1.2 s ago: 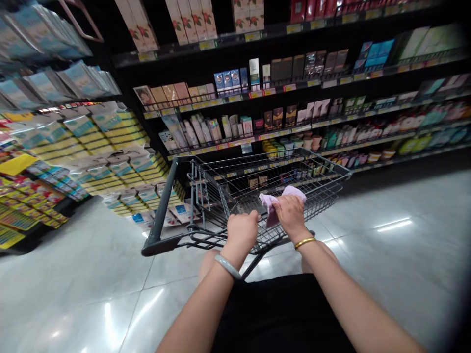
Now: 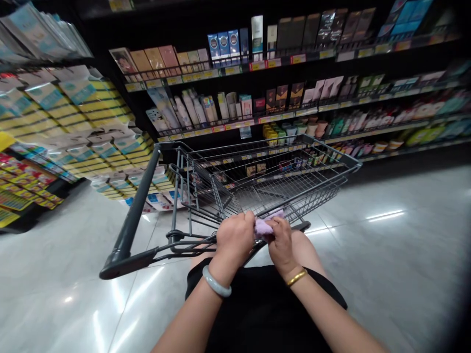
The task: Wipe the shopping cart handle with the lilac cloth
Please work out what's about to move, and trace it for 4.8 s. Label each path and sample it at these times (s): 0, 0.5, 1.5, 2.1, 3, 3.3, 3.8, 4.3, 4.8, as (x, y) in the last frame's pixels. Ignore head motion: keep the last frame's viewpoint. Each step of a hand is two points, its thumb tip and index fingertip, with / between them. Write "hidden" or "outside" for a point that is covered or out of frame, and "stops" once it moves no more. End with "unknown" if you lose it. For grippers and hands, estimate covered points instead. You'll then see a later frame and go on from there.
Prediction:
lilac cloth: (266, 225) (262, 226) (255, 226) (253, 205) (264, 201) (254, 206) (245, 214) (230, 231) (223, 238)
grey wire shopping cart: (249, 190) (248, 188) (245, 189) (246, 186) (244, 185) (243, 186) (242, 186) (238, 187) (235, 190)
left hand: (250, 221)/(249, 223) (250, 221)/(249, 222) (234, 232)/(237, 214) (234, 234)/(236, 217) (233, 237)/(236, 225) (232, 237)/(234, 227) (228, 240)/(234, 228) (196, 247)/(208, 234) (190, 243)/(196, 237)
right hand: (274, 235)/(264, 223) (266, 231)/(257, 224) (246, 234)/(239, 234) (252, 221)/(238, 213) (255, 220)/(247, 209) (256, 222)/(243, 212) (250, 216)/(245, 209) (240, 226)/(229, 221) (226, 250)/(215, 254)

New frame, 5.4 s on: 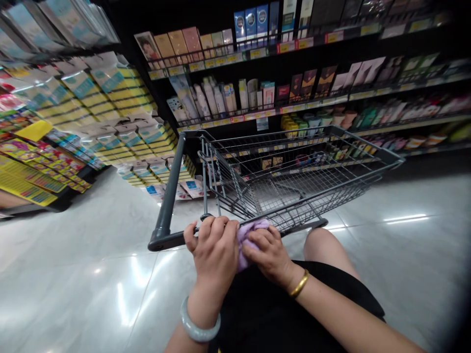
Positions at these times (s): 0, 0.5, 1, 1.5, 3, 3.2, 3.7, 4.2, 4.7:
lilac cloth: (250, 237) (269, 222) (271, 230) (271, 231) (242, 224) (235, 216) (183, 223) (189, 221) (197, 240)
grey wire shopping cart: (271, 181) (270, 179) (272, 178) (273, 178) (268, 185) (265, 185) (260, 183) (257, 184) (256, 187)
left hand: (234, 227)/(237, 227) (262, 227)/(268, 218) (265, 223)/(265, 222) (264, 219)/(266, 216) (235, 234)/(242, 231) (214, 236)/(221, 221) (165, 225)/(171, 211) (175, 236)/(176, 222) (175, 257)/(182, 253)
right hand: (251, 248)/(243, 248) (261, 238)/(253, 236) (270, 233)/(263, 229) (281, 231)/(269, 224) (257, 217)/(246, 211) (245, 213)/(232, 209) (205, 212)/(190, 208) (199, 217)/(181, 211) (213, 250)/(193, 232)

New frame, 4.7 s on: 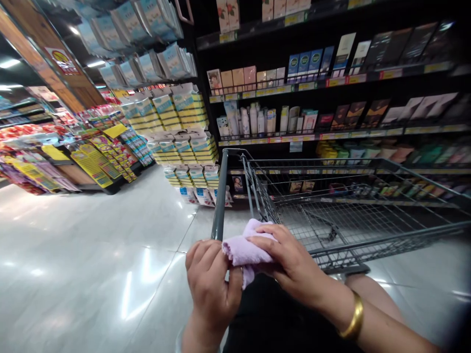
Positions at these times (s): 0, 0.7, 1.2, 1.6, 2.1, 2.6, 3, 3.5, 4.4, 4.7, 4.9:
lilac cloth: (248, 248) (266, 231) (278, 234) (269, 213) (258, 194) (260, 199) (259, 199) (259, 190) (257, 182) stops
grey wire shopping cart: (316, 210) (326, 213) (323, 210) (323, 208) (321, 207) (321, 208) (320, 209) (318, 209) (313, 205) stops
left hand: (232, 259)/(236, 257) (262, 239)/(255, 247) (275, 226)/(270, 235) (267, 218)/(265, 212) (264, 217)/(263, 199) (263, 223)/(264, 206) (262, 226)/(267, 206) (265, 225)/(265, 213) (271, 232)/(267, 215) (269, 232)/(269, 216) (267, 233)/(271, 220)
right hand: (261, 262)/(248, 239) (275, 236)/(265, 222) (282, 227)/(277, 224) (276, 213)/(271, 205) (264, 201)/(260, 187) (264, 206)/(260, 193) (263, 205)/(261, 197) (259, 195)/(256, 185) (263, 188)/(256, 181) (259, 184)/(256, 177) (258, 185)/(257, 178)

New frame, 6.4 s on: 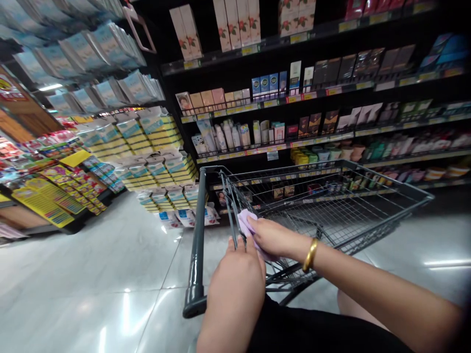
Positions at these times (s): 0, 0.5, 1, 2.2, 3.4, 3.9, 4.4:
lilac cloth: (249, 225) (232, 255) (201, 271) (194, 230) hidden (212, 240) (205, 221)
grey wire shopping cart: (292, 222) (297, 225) (280, 225) (273, 229) (291, 236) (288, 235) (296, 232)
left hand: (252, 257)/(255, 242) (231, 271)/(228, 234) (186, 296)/(171, 258) (201, 296)/(184, 260) (220, 278)/(209, 242) (241, 296)/(252, 271) (263, 302)/(265, 309)
right hand: (251, 236)/(246, 227) (237, 286)/(225, 271) (202, 309)/(193, 306) (194, 241)/(190, 245) unknown

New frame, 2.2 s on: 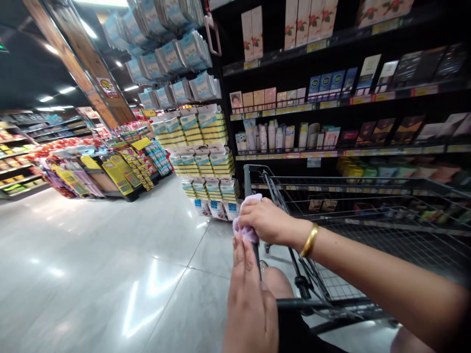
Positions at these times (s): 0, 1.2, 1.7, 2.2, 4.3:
lilac cloth: (248, 219) hidden (264, 234) (257, 213) hidden
grey wire shopping cart: (357, 240) (375, 254) (374, 252) (379, 252) (397, 250)
left hand: (258, 284)/(250, 245) (275, 273)/(264, 234) (305, 300)/(315, 279) (328, 317)/(327, 325) (295, 250)/(292, 270)

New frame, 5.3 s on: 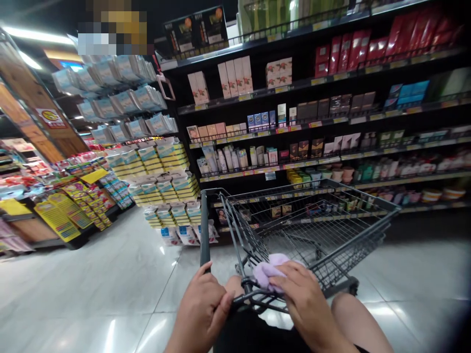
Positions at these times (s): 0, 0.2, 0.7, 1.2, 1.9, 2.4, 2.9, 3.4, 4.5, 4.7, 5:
lilac cloth: (271, 272) (263, 266) (258, 257) (256, 250) (252, 239) (258, 234) (256, 238) (262, 237) (284, 233) (278, 234) (286, 233)
grey wire shopping cart: (290, 234) (288, 231) (286, 226) (283, 222) (281, 222) (282, 225) (280, 225) (278, 224) (275, 221) stops
left hand: (229, 293)/(224, 310) (225, 284)/(220, 300) (240, 269)/(241, 263) (232, 254)/(232, 254) (217, 239)/(219, 240) (210, 229)/(211, 232) (243, 241)/(242, 250) (243, 242)/(241, 251) (258, 240)/(259, 245) (269, 241)/(270, 247) (269, 242)/(268, 248)
right hand: (286, 288)/(268, 282) (277, 284)/(260, 277) (261, 275)/(248, 266) (263, 265)/(250, 257) (259, 250)/(250, 244) (265, 237)/(262, 236) (261, 246)/(255, 240) (266, 248)/(258, 241) (288, 244)/(279, 237) (283, 247)/(273, 238) (290, 244)/(281, 236)

